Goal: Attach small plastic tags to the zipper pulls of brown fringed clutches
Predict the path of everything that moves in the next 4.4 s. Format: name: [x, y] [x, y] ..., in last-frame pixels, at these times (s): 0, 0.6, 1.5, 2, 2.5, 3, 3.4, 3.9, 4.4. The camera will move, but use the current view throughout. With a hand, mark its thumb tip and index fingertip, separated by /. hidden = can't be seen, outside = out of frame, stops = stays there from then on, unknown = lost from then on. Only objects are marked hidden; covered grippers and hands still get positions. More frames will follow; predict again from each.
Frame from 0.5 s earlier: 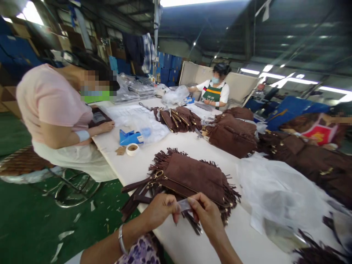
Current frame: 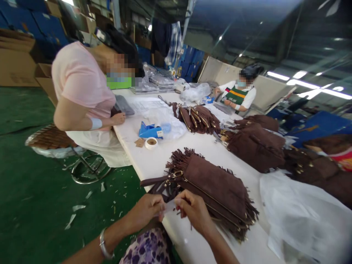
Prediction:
brown fringed clutch: [215, 184] [215, 184] [215, 184] [215, 184] [215, 184] [212, 190] [209, 194] stops
small clear plastic sleeve: [169, 208] [158, 206] [162, 219] [160, 221] [166, 220] [173, 217] [169, 223] [175, 223] [177, 223]
left hand: [167, 206]/[163, 219] [164, 204]/[160, 211] [163, 217]/[158, 223] [160, 219]/[159, 225] [167, 218]/[166, 223] [176, 214]/[171, 220] [172, 219]/[168, 224] [178, 214]/[176, 216] [181, 208]/[178, 213]
right hand: [178, 202]/[178, 209] [186, 187]/[184, 188] [177, 204]/[176, 206] [180, 200]/[178, 201] [177, 201]/[177, 204] [193, 194]/[187, 205] [184, 203]/[182, 210] [185, 202]/[182, 215] [187, 203]/[184, 216]

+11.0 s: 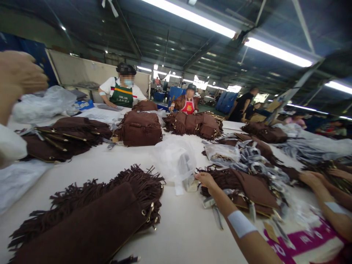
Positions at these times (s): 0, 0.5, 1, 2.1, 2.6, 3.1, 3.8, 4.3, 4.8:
brown fringed clutch: [85, 224] [85, 224] [104, 224] [106, 229] [105, 229] [106, 225] [104, 226] [105, 224] [102, 228]
right hand: [195, 173]/[196, 177] [198, 180]/[199, 187] [184, 207]/[186, 209] outside outside outside outside outside outside

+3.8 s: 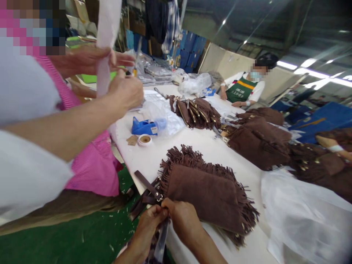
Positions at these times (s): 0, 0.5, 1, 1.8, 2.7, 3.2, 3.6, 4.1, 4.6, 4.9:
brown fringed clutch: [203, 194] [204, 194] [202, 194] [201, 195] [202, 196] [202, 197] [202, 198] [202, 200] stops
small clear plastic sleeve: [162, 236] [163, 236] [163, 235] [164, 240] [167, 229] [169, 244] [171, 245] [175, 248] stops
left hand: [166, 210]/[166, 217] [166, 209]/[167, 216] [167, 208]/[166, 215] [169, 216]/[168, 219] [168, 216]/[166, 221] [171, 220]/[169, 223] [170, 222]/[168, 226] [171, 228]/[169, 228] [172, 233]/[165, 228] [174, 237]/[174, 231]
right hand: [171, 211]/[166, 210] [176, 213]/[171, 205] [175, 214]/[171, 215] [175, 221]/[174, 222] [168, 231]/[170, 219] [172, 237]/[171, 222] [175, 242]/[171, 236] [184, 253]/[176, 258] [172, 250]/[173, 252] [175, 248]/[169, 261]

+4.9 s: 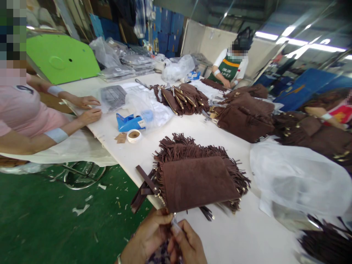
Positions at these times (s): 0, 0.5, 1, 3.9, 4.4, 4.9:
brown fringed clutch: [198, 182] [198, 181] [199, 182] [207, 164] stops
small clear plastic sleeve: [177, 228] [176, 230] [173, 230] hidden [181, 188] [181, 188]
long clear plastic sleeve: hidden hidden hidden [278, 210] [273, 210] [278, 218]
left hand: [175, 217]/[175, 212] [177, 214]/[174, 206] [166, 214]/[173, 216] unknown
right hand: [177, 226]/[174, 238] [176, 226]/[168, 235] [172, 239]/[169, 245] [281, 227]/[275, 217] [280, 217]/[275, 217] [285, 220]/[276, 222]

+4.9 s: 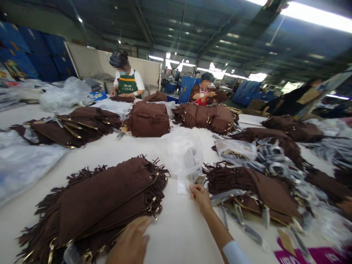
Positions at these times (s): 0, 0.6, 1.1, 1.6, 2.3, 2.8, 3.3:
long clear plastic sleeve: [188, 188] [188, 226] outside outside outside hidden outside
right hand: [191, 186]/[190, 191] [195, 233]/[194, 239] [169, 234]/[179, 239] outside outside outside outside

